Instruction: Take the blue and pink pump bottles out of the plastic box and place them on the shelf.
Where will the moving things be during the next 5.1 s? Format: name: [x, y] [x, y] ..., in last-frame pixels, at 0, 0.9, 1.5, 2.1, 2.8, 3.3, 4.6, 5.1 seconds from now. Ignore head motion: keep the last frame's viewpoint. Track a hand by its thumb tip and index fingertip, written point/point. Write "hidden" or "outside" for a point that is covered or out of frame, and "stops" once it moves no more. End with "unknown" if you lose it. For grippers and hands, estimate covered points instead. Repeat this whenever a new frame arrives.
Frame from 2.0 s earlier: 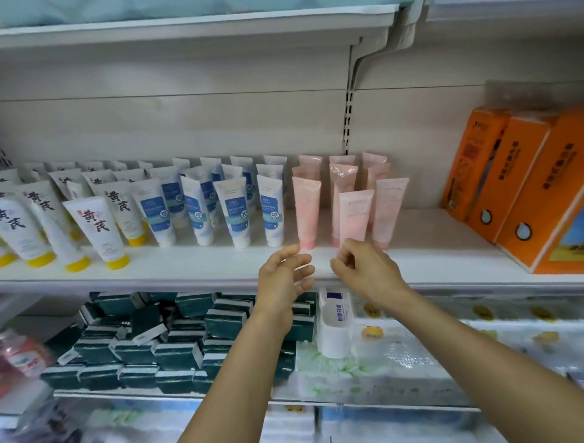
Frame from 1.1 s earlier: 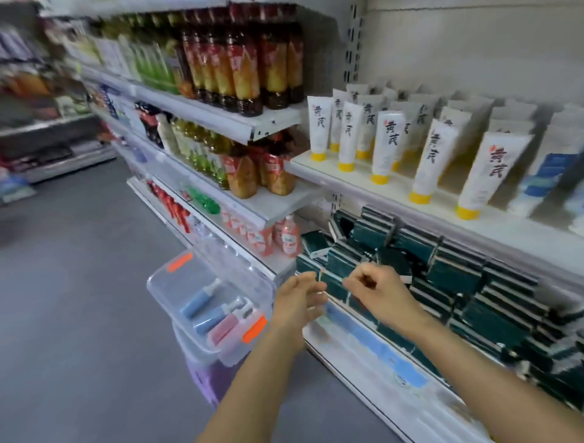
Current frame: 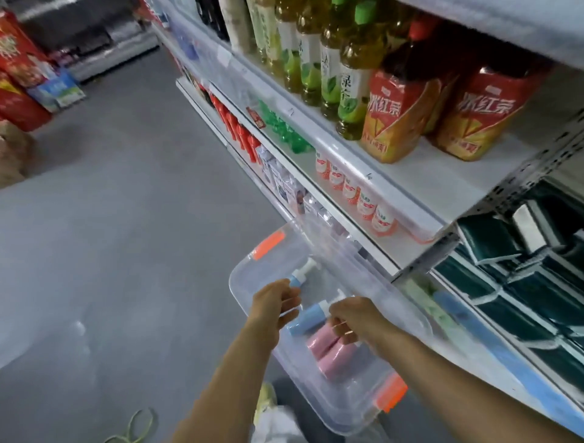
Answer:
blue pump bottle: [297, 279] [298, 284] [296, 302] [374, 398] hidden hidden hidden hidden
blue pump bottle: [312, 316] [307, 306] [313, 321] outside hidden hidden hidden hidden
left hand: [288, 285]/[291, 285] [299, 293]/[290, 278] [307, 302]/[311, 296] [424, 370]/[414, 416] unknown
right hand: [336, 316]/[331, 319] [300, 299]/[322, 307] [306, 311]/[320, 301] [493, 438]/[453, 425] unknown

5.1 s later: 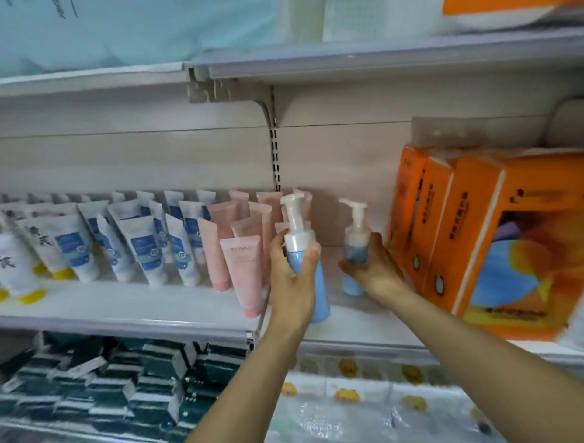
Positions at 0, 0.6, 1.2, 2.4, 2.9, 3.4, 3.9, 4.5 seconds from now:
blue pump bottle: [306, 265] [295, 265] [326, 250] [338, 247] stops
blue pump bottle: [356, 254] [337, 227] [331, 213] stops
left hand: [316, 243]/[299, 230] [308, 244]/[290, 230] [342, 230]/[324, 218] [357, 282]/[336, 264] [305, 296]/[304, 289] [57, 416]/[75, 404] outside outside
right hand: [336, 260]/[360, 245] [325, 247]/[340, 234] [333, 258]/[329, 267] [333, 270]/[333, 250] [337, 279]/[352, 257] [135, 368]/[129, 345] outside outside

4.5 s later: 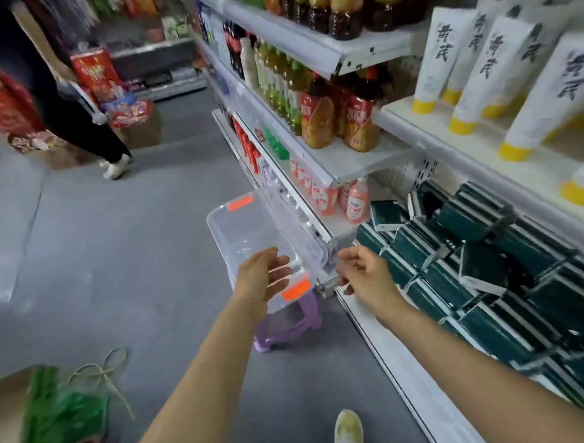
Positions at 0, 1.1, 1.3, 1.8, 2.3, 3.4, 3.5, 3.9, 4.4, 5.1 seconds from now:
pink pump bottle: hidden [270, 259] [272, 260] [262, 253] [269, 233] hidden hidden hidden hidden hidden
pink pump bottle: hidden [275, 286] [276, 288] [275, 271] [290, 249] hidden hidden hidden hidden hidden
left hand: [276, 253]/[281, 252] [274, 260]/[273, 267] [282, 257]/[278, 273] [273, 242]/[276, 262] [282, 213]/[290, 234] unknown
right hand: [342, 269]/[338, 258] [284, 275]/[290, 285] [283, 271]/[283, 282] [287, 251]/[277, 263] [306, 220]/[293, 231] unknown

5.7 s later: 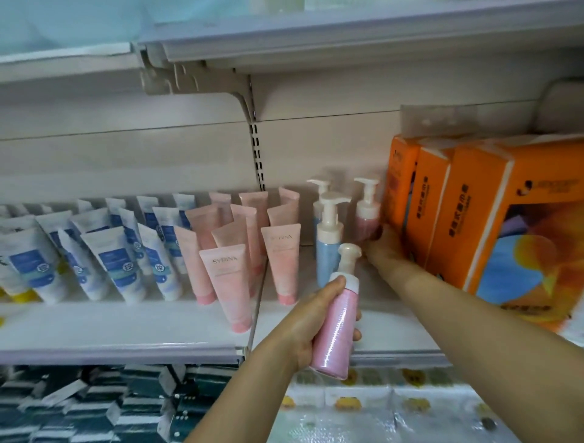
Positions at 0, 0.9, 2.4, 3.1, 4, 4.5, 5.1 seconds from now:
pink pump bottle: [337, 322] [377, 287] [380, 267] stops
left hand: [351, 278]/[353, 302] [413, 280]/[391, 254] [320, 181]/[328, 164] [327, 185]/[332, 173] [329, 186]/[332, 172] [331, 177]/[331, 165] [318, 166]/[320, 155]
right hand: [350, 233]/[362, 228] [371, 214]/[367, 206] [365, 171]/[357, 164] [363, 185]/[355, 175] [357, 181]/[351, 173] [357, 184]/[355, 175] [355, 185]/[351, 175]

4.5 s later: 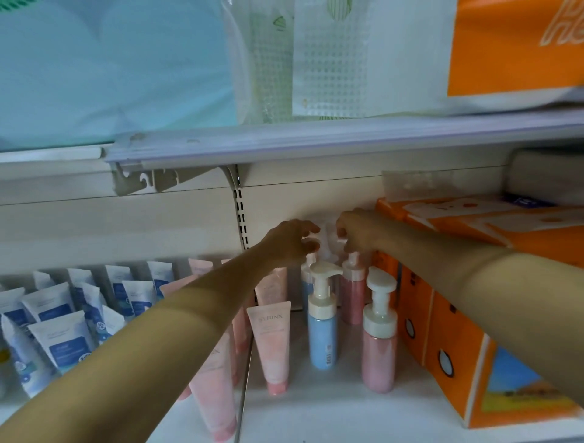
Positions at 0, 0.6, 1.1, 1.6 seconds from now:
left hand: [319, 243]/[318, 228] [306, 234]/[307, 220] [319, 241]/[322, 230] [338, 275]/[341, 259]
right hand: [346, 249]/[343, 238] [344, 250]/[339, 238] [351, 241]/[346, 232] [342, 281]/[368, 269]

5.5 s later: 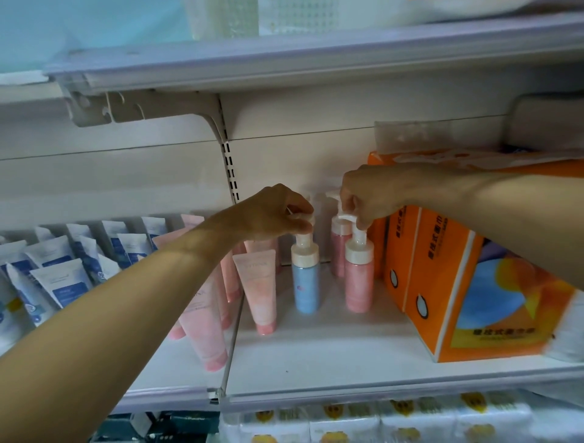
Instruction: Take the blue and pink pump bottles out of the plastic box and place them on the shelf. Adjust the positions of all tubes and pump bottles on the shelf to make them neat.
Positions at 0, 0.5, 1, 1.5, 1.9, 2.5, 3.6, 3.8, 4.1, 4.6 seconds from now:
pink tube: hidden hidden [266, 221] [266, 221] [266, 221] [266, 221] [254, 225] [253, 225] [244, 224] [244, 224]
left hand: [309, 229]/[299, 226] [311, 228]/[303, 226] [286, 161]/[294, 173] [221, 188]/[237, 182] [199, 197]/[212, 189] [175, 207]/[186, 202] [221, 210]/[228, 210] [221, 209]/[226, 211] [220, 210]/[226, 201] [217, 229]/[225, 220]

